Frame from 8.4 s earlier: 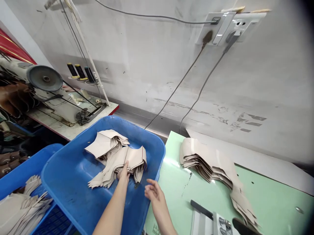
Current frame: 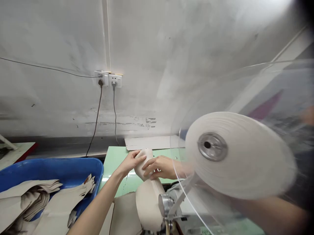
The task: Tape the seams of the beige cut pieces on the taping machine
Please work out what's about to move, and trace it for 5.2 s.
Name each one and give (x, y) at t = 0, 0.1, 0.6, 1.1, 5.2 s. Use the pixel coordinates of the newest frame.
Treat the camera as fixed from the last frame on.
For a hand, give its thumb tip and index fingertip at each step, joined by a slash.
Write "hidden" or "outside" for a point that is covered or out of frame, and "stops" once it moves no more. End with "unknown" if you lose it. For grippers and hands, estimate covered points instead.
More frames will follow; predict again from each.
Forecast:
beige cut piece: (144, 163) (144, 161) (142, 159) (127, 171) (129, 173)
left hand: (147, 155)/(145, 160) (149, 153)/(143, 159) (146, 153)/(155, 155) (114, 156)/(117, 158) (115, 156)/(120, 157)
right hand: (151, 180)/(146, 179) (151, 175)/(149, 179) (155, 154)/(149, 145) (149, 169)/(147, 169) (155, 174)/(152, 171)

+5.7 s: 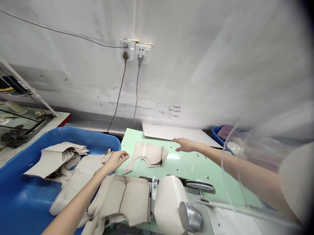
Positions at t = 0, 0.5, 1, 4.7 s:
beige cut piece: hidden (125, 200) outside (164, 200)
left hand: (129, 155)/(130, 154) (122, 194)/(123, 196) outside (121, 198)/(122, 200)

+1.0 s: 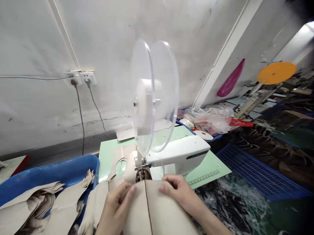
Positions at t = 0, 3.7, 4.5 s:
beige cut piece: (146, 209) (133, 168) (133, 168)
beige cut piece: hidden (113, 198) (122, 231)
left hand: (135, 190)/(134, 201) (107, 197)/(110, 198) (115, 226)/(116, 224)

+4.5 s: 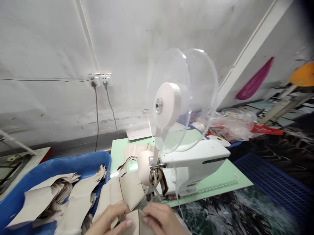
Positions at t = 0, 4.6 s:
beige cut piece: (136, 223) (146, 164)
right hand: (145, 218)/(144, 222) (168, 203)/(169, 209)

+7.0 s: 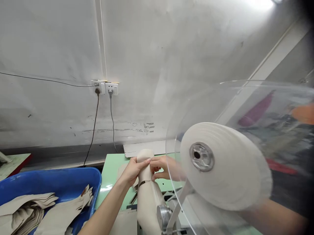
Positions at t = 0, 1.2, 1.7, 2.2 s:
beige cut piece: (145, 164) (129, 178) stops
left hand: (153, 160)/(153, 163) (108, 208)/(107, 206) outside outside
right hand: (150, 181)/(154, 177) (150, 168)/(150, 161) outside/(237, 217) outside

